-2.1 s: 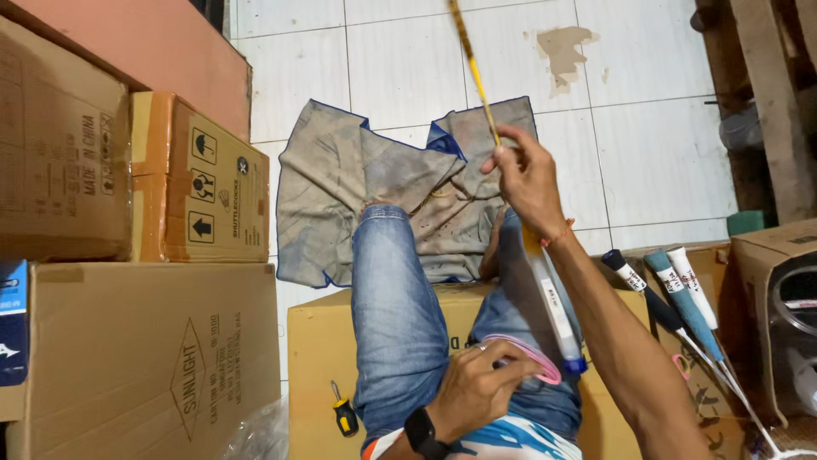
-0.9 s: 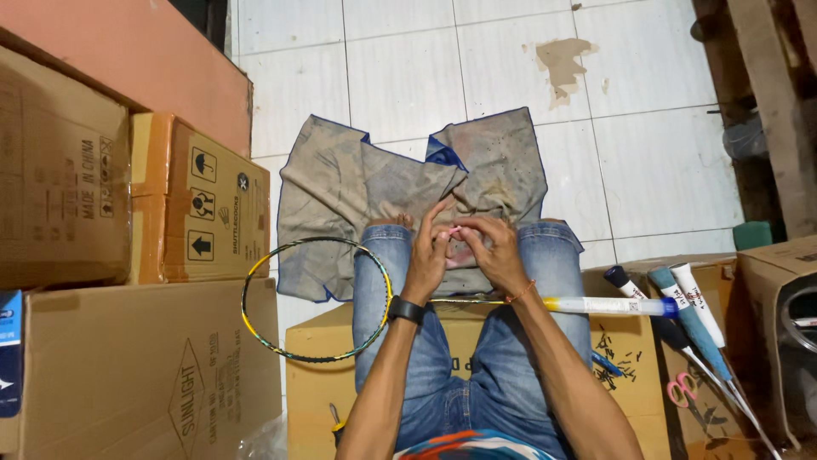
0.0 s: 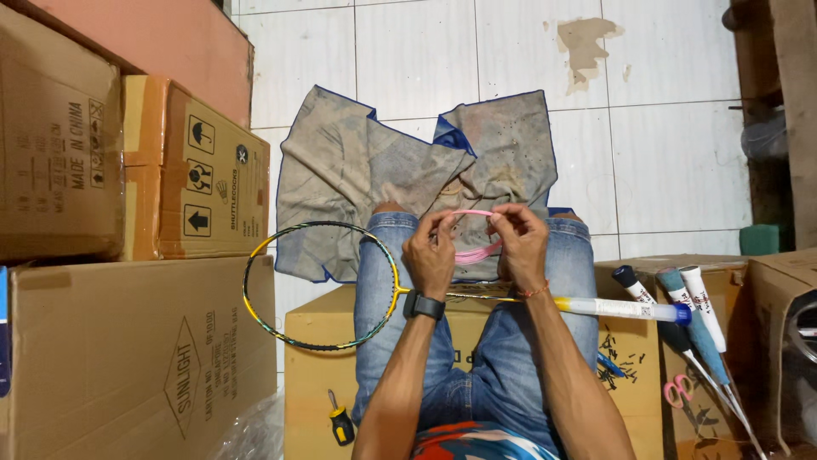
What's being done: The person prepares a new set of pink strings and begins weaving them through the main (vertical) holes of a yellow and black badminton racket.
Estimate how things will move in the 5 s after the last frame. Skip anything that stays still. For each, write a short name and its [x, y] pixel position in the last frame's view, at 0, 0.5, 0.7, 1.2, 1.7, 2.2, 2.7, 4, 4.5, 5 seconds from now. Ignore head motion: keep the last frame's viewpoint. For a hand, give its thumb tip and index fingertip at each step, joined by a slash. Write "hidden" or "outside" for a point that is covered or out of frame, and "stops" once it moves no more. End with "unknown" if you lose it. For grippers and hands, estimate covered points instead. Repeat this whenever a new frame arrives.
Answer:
coil of pink racket string: [470, 235] [477, 234] [480, 223] [485, 239] [478, 243] [475, 229] [466, 225] [442, 239] [435, 248] [445, 240]
left hand: [452, 216]/[455, 214] [443, 222]/[450, 205] [468, 227]/[464, 191] [470, 234]/[482, 199] [462, 228]/[470, 208] [445, 220]/[453, 200] [431, 221]/[427, 194] [420, 231]/[396, 197] [413, 243]/[417, 216] [434, 228]/[413, 197]
right hand: [493, 216]/[493, 210] [497, 219]/[499, 212] [492, 216]/[494, 209] [478, 221]/[478, 212] [481, 222]/[483, 213] [498, 211]/[500, 204] [497, 213]/[496, 205] [461, 218]/[461, 210] [443, 224]/[441, 216] [450, 226]/[448, 215]

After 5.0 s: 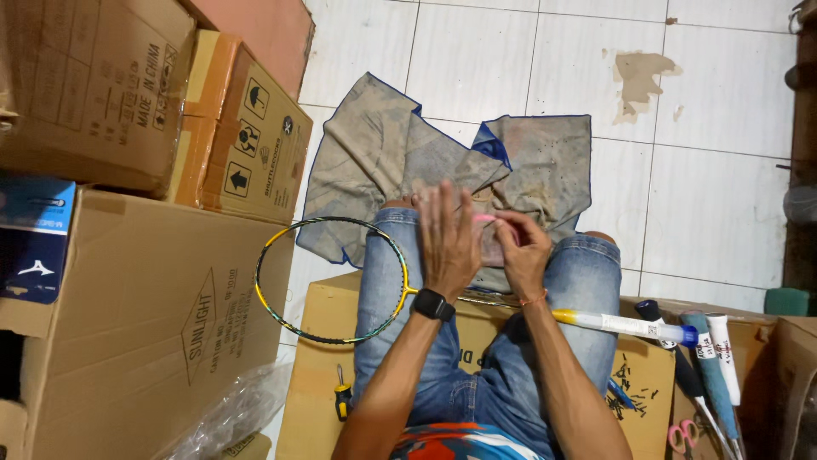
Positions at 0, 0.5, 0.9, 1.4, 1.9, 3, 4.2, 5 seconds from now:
left hand: [479, 223]/[467, 188] [457, 216]/[458, 196] [486, 229]/[479, 190] [463, 223]/[466, 189] [492, 229]/[485, 220] [456, 221]/[454, 194] [453, 221]/[456, 198] [492, 234]/[510, 206]
right hand: [494, 224]/[495, 213] [525, 220]/[527, 212] [493, 226]/[495, 217] [518, 219]/[519, 211] [497, 228]/[497, 219] [516, 222]/[517, 214] [521, 222]/[521, 214] [493, 230]/[496, 223]

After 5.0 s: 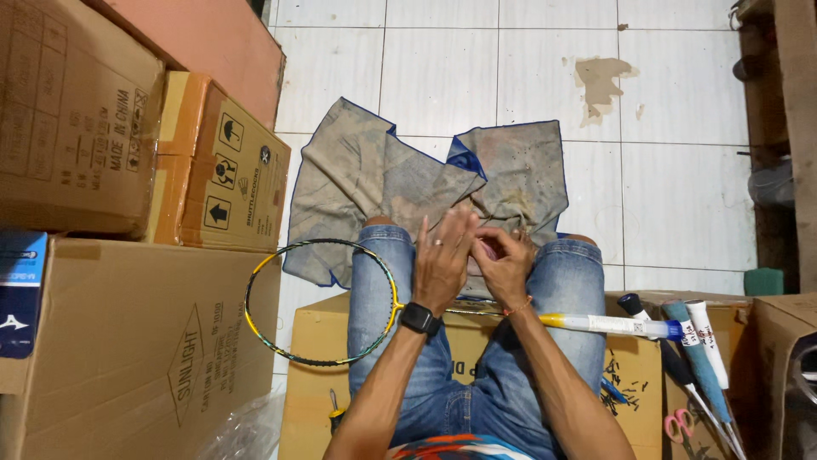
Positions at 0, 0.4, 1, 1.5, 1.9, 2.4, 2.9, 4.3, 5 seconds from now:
coil of pink racket string: [472, 249] [469, 250] [466, 249] [466, 248] [470, 250] [461, 244] [465, 244] [391, 219] [367, 195]
left hand: [466, 244]/[479, 216] [447, 240]/[457, 216] [439, 239]/[449, 215] [461, 238]/[456, 204] [468, 244]/[478, 217] [433, 232]/[433, 208] [494, 256]/[483, 229] [339, 216]/[350, 221] [310, 224]/[334, 221]
right hand: [468, 240]/[469, 234] [484, 234]/[487, 224] [487, 231]/[488, 224] [473, 235]/[476, 227] [471, 238]/[474, 230] [487, 228]/[494, 222] [478, 238]/[483, 229] [444, 263]/[450, 211] [528, 229]/[517, 233]

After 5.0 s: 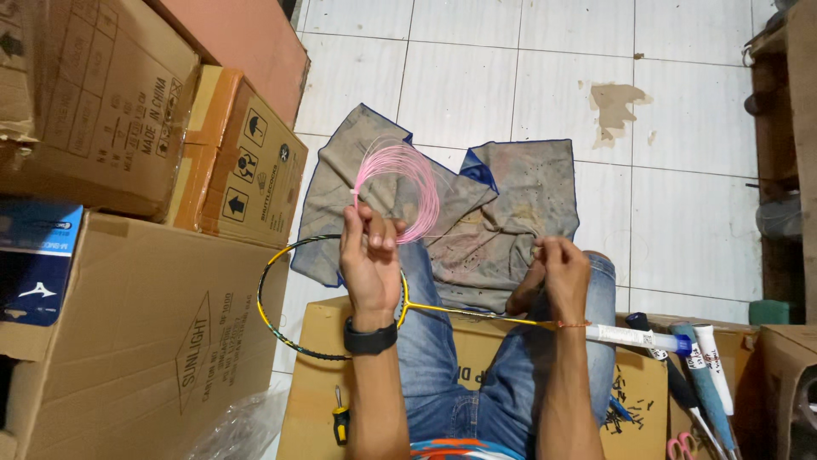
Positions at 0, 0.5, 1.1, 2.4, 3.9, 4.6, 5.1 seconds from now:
coil of pink racket string: [397, 192] [521, 278] [518, 265] [519, 256] [508, 262] [519, 276] [510, 261]
left hand: [345, 213]/[368, 211] [497, 244]/[502, 261] [493, 246]/[500, 265] [482, 234]/[487, 207] [470, 248]/[458, 207] [515, 260]/[518, 210] [466, 246]/[464, 210]
right hand: [547, 238]/[536, 241] [568, 291]/[558, 211] [555, 253]/[555, 244] [567, 250]/[573, 243] [545, 254]/[550, 245] [519, 254]/[526, 246] [555, 249]/[563, 243]

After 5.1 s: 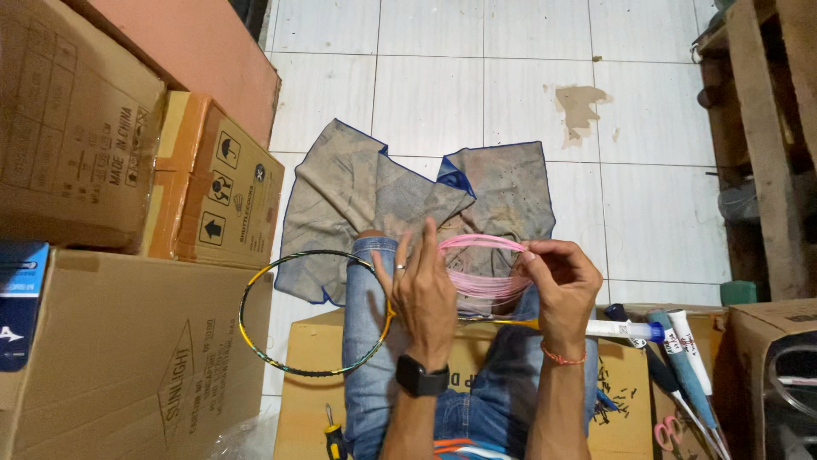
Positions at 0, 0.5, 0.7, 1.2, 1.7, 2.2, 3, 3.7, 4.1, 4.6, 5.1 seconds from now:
coil of pink racket string: [483, 267] [493, 279] [495, 284] [485, 272] [490, 276] [499, 285] [503, 278] [474, 276] [448, 222] [376, 199] [394, 223]
left hand: [439, 256]/[433, 222] [478, 258]/[486, 230] [488, 258]/[489, 219] [449, 255]/[436, 212] [448, 256]/[453, 225] [488, 266]/[499, 231] [497, 280]/[487, 238] [476, 260]/[472, 278] [395, 199]/[412, 215] [336, 185]/[355, 186] [453, 243]/[455, 261]
right hand: [523, 252]/[530, 246] [499, 258]/[506, 250] [490, 260]/[497, 252] [519, 255]/[526, 249] [515, 253]/[523, 248] [494, 260]/[503, 254] [512, 253]/[523, 245] [481, 267]/[488, 258] [490, 287]/[444, 311] [620, 258]/[603, 265] [462, 249]/[455, 260]

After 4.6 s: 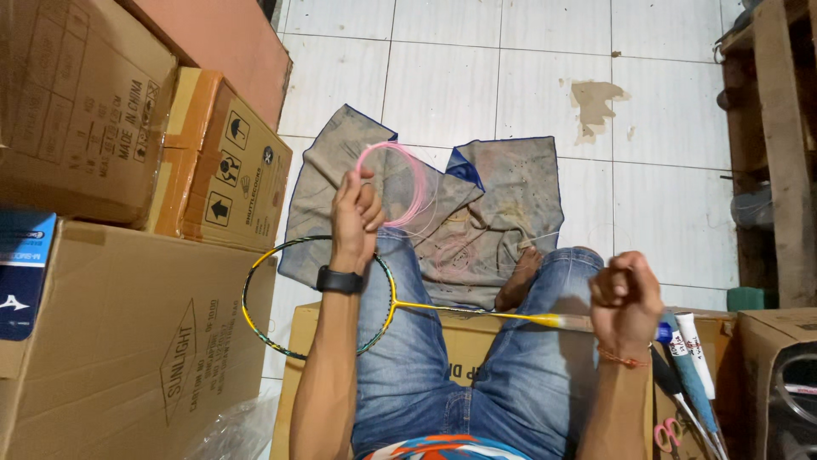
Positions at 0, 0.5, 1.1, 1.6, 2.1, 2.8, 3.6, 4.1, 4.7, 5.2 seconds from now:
coil of pink racket string: [391, 187] [408, 212] [406, 215] [401, 214] [404, 217] [403, 216] [402, 228] [402, 222] [404, 218] [413, 221]
left hand: [350, 170]/[370, 173] [467, 235]/[468, 253] [462, 233]/[469, 246] [445, 223]/[456, 227] [395, 191]/[406, 197] [498, 242]/[506, 202] [431, 207]/[435, 173] [497, 246]/[496, 197] [481, 235]/[493, 237] [415, 210]/[423, 214]
right hand: [638, 258]/[620, 264] [476, 241]/[468, 252] [493, 249]/[481, 262] [559, 245]/[544, 259] [608, 250]/[590, 262] [540, 254]/[527, 261] [577, 260]/[559, 267] [552, 264]/[538, 269] [561, 266]/[544, 272] [601, 263]/[585, 274]

